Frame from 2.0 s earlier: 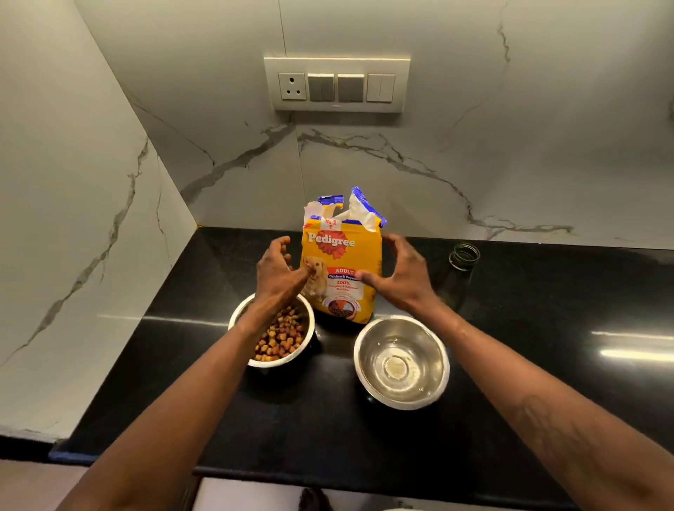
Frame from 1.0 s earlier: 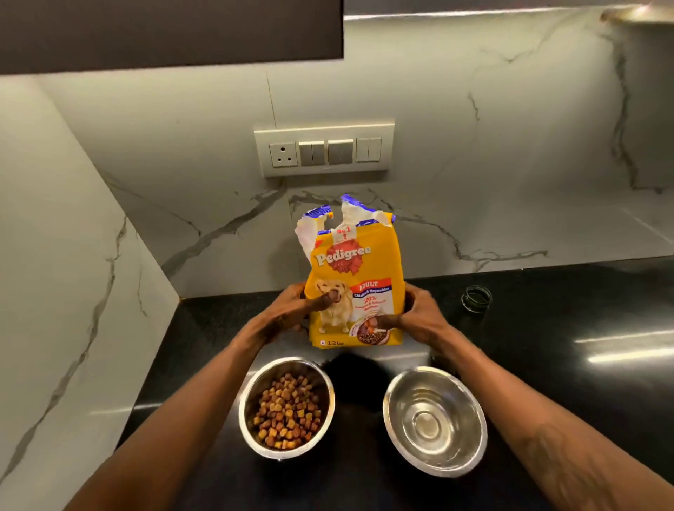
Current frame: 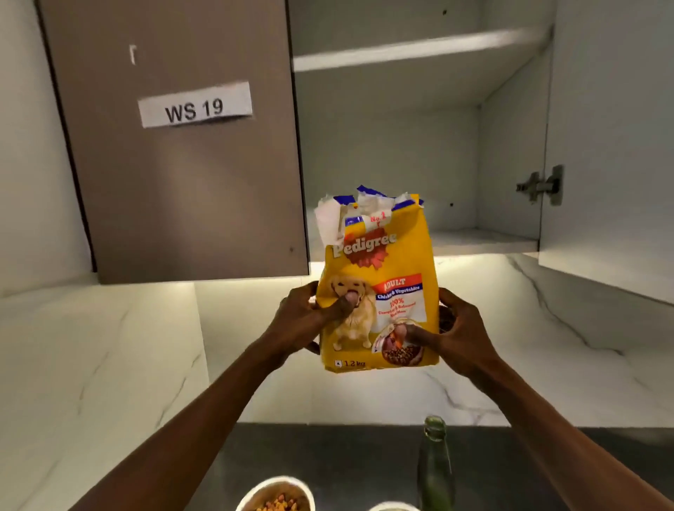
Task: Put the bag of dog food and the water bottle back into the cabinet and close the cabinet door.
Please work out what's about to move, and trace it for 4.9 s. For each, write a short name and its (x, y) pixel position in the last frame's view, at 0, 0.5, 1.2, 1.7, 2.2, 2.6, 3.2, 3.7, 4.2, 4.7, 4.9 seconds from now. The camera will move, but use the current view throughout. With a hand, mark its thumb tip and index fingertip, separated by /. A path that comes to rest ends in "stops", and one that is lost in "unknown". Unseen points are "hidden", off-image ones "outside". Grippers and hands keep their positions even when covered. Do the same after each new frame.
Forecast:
yellow Pedigree dog food bag: (376, 284) (391, 178) (377, 184) stops
green water bottle: (435, 469) (435, 469) (435, 469) (435, 469) (435, 469) (435, 468) (436, 359) (446, 232) (454, 166) (448, 185) (449, 186)
left hand: (355, 295)/(344, 286) (370, 173)/(354, 178) (368, 198)/(346, 193) (370, 266)/(350, 239) (429, 408)/(419, 384) (424, 442)/(428, 420) (440, 359)/(421, 327) (461, 266)/(420, 222) (468, 192)/(431, 165) (458, 213)/(427, 188) (449, 232)/(434, 211)
right hand: (403, 330)/(413, 296) (411, 220)/(425, 195) (388, 208)/(399, 198) (413, 250)/(427, 235) (429, 415)/(441, 386) (426, 446)/(432, 426) (428, 330)/(441, 309) (450, 177)/(462, 165) (447, 166)/(476, 158) (442, 188)/(461, 181) (440, 201)/(462, 189)

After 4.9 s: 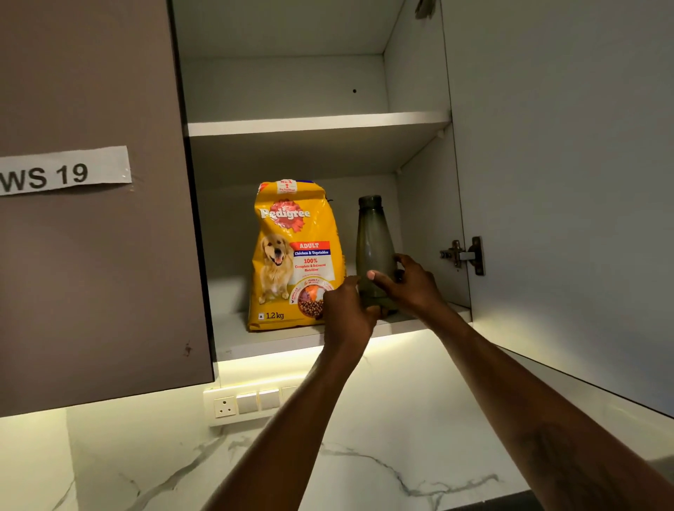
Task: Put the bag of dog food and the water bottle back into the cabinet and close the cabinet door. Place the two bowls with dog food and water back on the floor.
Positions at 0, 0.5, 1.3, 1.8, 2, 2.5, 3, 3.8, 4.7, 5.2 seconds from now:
brown cabinet door with instruction sheet: (569, 188) (569, 188) (569, 188) (569, 188) (572, 97) (495, 114) (384, 148) (358, 193) (355, 232) (333, 327)
left hand: (381, 306)/(363, 282) (385, 316)/(363, 303) outside/(446, 468) unknown
right hand: (368, 273)/(390, 256) (381, 314)/(395, 298) outside/(568, 504) unknown

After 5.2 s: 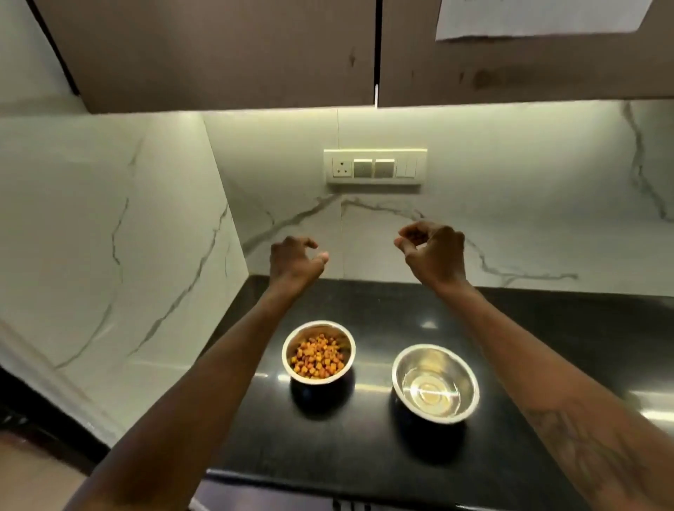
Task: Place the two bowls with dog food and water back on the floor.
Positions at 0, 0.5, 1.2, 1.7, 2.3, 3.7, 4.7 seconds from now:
steel bowl of kibble: (319, 353) (320, 352) (308, 386) (243, 467) outside outside outside
steel bowl of water: (435, 384) (435, 384) (410, 379) (340, 392) (129, 510) outside outside
left hand: (327, 253)/(316, 245) (295, 365)/(296, 361) (293, 421)/(287, 393) outside/(215, 486) outside outside outside
right hand: (397, 240)/(400, 236) (433, 348)/(443, 342) (443, 369)/(443, 382) (372, 378)/(370, 384) (158, 488)/(164, 505) outside outside

